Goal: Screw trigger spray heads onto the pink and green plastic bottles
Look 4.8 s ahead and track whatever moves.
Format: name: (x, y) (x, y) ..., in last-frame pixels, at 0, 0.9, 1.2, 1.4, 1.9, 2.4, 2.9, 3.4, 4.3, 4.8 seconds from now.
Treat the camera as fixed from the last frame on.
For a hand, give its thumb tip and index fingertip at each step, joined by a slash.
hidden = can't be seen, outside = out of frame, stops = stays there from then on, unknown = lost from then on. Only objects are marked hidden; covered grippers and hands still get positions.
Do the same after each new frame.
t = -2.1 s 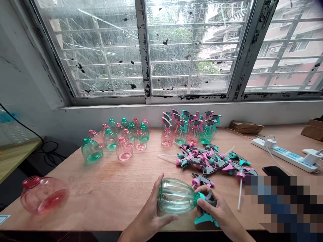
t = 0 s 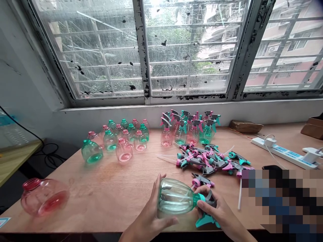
left hand: (175, 220)/(159, 175) (174, 213)/(161, 174) (176, 216)/(162, 174) (174, 213)/(162, 174) (175, 213)/(163, 174) (174, 213)/(162, 175) (175, 214)/(162, 175) stops

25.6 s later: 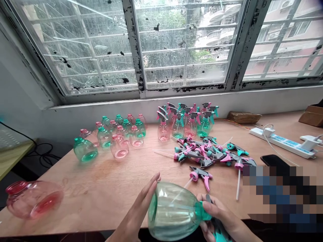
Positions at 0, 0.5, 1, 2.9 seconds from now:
green bottle with teal and grey spray head: (177, 211) (179, 196) (182, 209) (208, 159)
left hand: outside/(156, 184) (154, 202)/(160, 182) (157, 219)/(163, 203) (164, 209)/(163, 177)
right hand: (200, 201)/(200, 211) (197, 197)/(194, 204) (197, 193)/(199, 222) (242, 166)/(246, 160)

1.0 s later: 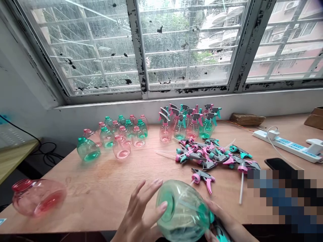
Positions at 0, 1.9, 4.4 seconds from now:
green bottle with teal and grey spray head: (184, 212) (211, 161) (218, 130)
left hand: (159, 221)/(166, 205) (166, 211)/(165, 178) unknown
right hand: (199, 196)/(201, 225) (246, 169)/(251, 163) unknown

